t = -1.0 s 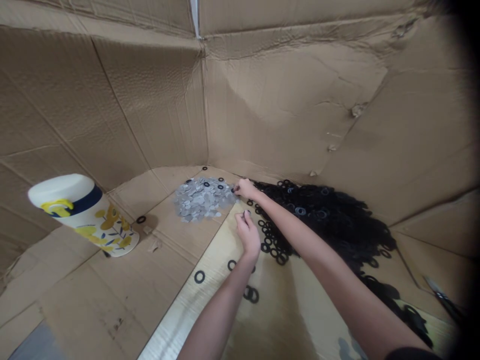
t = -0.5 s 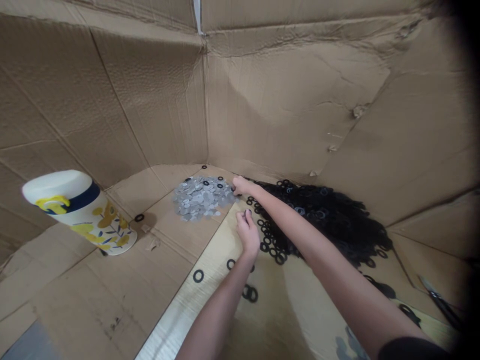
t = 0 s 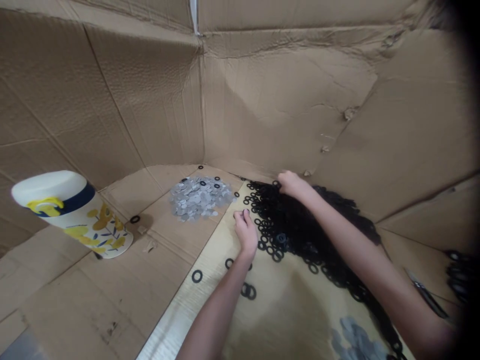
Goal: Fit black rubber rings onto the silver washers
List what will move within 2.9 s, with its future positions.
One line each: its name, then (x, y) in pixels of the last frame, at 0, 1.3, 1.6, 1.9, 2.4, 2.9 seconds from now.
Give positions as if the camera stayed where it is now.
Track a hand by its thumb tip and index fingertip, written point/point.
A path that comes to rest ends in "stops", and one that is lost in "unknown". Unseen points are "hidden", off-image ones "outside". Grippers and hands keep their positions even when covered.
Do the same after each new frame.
black rubber ring: (217, 185) (217, 184) (210, 175) hidden hidden hidden
black rubber ring: (203, 183) (203, 183) (203, 183) (201, 181) (203, 182) (211, 171)
right hand: (281, 186)/(277, 183) (218, 185)/(216, 184) (208, 180)/(205, 179) (203, 181)/(198, 180) (207, 182)/(199, 183) (213, 172)/(204, 170)

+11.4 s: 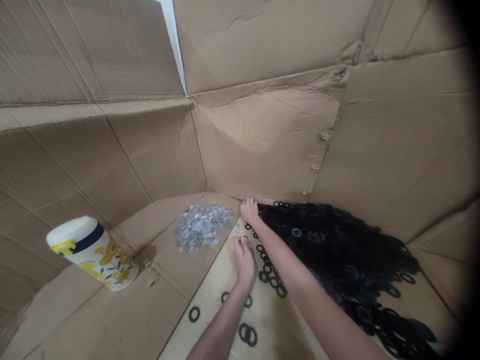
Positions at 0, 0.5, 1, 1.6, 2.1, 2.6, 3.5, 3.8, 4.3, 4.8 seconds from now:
handful of black rubber rings: hidden hidden (240, 240) (218, 230) (211, 228) stops
right hand: (245, 206)/(243, 204) (245, 208)/(245, 204) (272, 226)/(269, 226) (242, 236)/(231, 224) (237, 233)/(231, 232) (283, 211)/(279, 211) (241, 231)/(236, 232) (233, 235)/(234, 228) (237, 240)/(237, 234) (253, 240)/(248, 239)

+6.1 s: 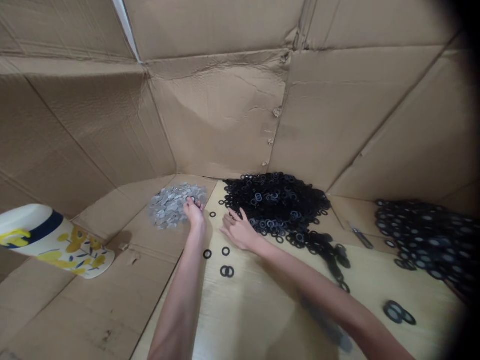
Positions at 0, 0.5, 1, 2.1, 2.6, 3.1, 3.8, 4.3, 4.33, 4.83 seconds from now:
left hand: (190, 196)/(191, 202) (192, 195)/(192, 201) (193, 197)/(193, 201) (194, 198)/(194, 201) (195, 198)/(194, 201) (200, 196)/(199, 200) (200, 198)/(198, 200) (199, 195)/(197, 202) (199, 195)/(197, 202) (195, 196)/(192, 201)
right hand: (222, 230)/(222, 222) (285, 268)/(278, 266) (233, 209)/(228, 203) (227, 204)/(229, 203) (223, 217)/(220, 216) (289, 297)/(281, 283) (267, 233)/(264, 226) (267, 211)/(261, 203) (267, 212)/(261, 204) (252, 263)/(240, 250)

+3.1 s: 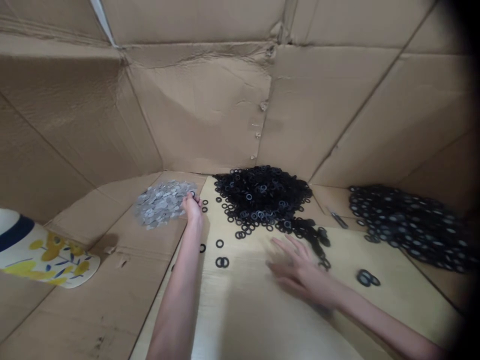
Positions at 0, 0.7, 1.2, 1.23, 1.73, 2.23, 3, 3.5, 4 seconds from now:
handful of black rubber rings: (193, 196) (192, 197) (192, 199) (192, 199) (188, 199) (180, 201) (200, 194) (232, 209) (246, 214)
left hand: (191, 191)/(190, 196) (191, 193)/(189, 196) (190, 191)/(188, 198) (190, 191)/(188, 197) (185, 191)/(183, 197) (177, 195)/(175, 198) (198, 186)/(197, 190) (233, 198)/(230, 204) (243, 200)/(243, 207)
right hand: (282, 278)/(274, 267) (259, 223)/(255, 217) (257, 203)/(251, 196) (257, 203)/(251, 196) (247, 252)/(234, 241) (224, 243)/(215, 230) (214, 246)/(215, 241) (220, 248)/(214, 241) unknown

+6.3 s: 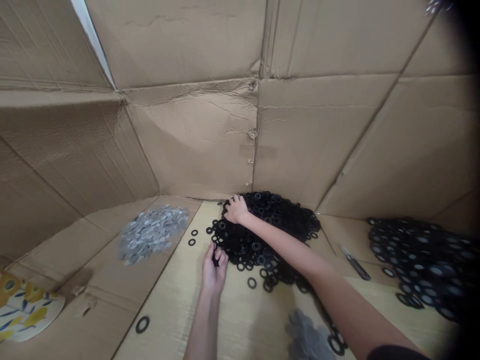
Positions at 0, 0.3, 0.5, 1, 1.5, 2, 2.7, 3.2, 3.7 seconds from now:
handful of black rubber rings: (215, 256) (216, 257) (216, 256) (225, 255) hidden hidden hidden hidden hidden
pile of black rubber rings: (266, 229) (265, 230) (262, 232) (268, 233) (272, 232) (272, 232) (276, 231) (284, 238) (286, 241)
left hand: (214, 242)/(213, 253) (215, 242)/(213, 253) (215, 242)/(213, 253) (228, 242)/(224, 250) (237, 246)/(233, 253) (263, 270)/(257, 278) (293, 249)/(287, 255) (300, 256)/(291, 261) (331, 278)/(315, 279)
right hand: (225, 213)/(228, 208) (250, 208)/(252, 203) (269, 208)/(268, 202) (285, 207)/(280, 202) (345, 313)/(322, 295) (339, 336)/(317, 308) (298, 272)/(288, 252) (333, 288)/(315, 270) outside/(382, 353)

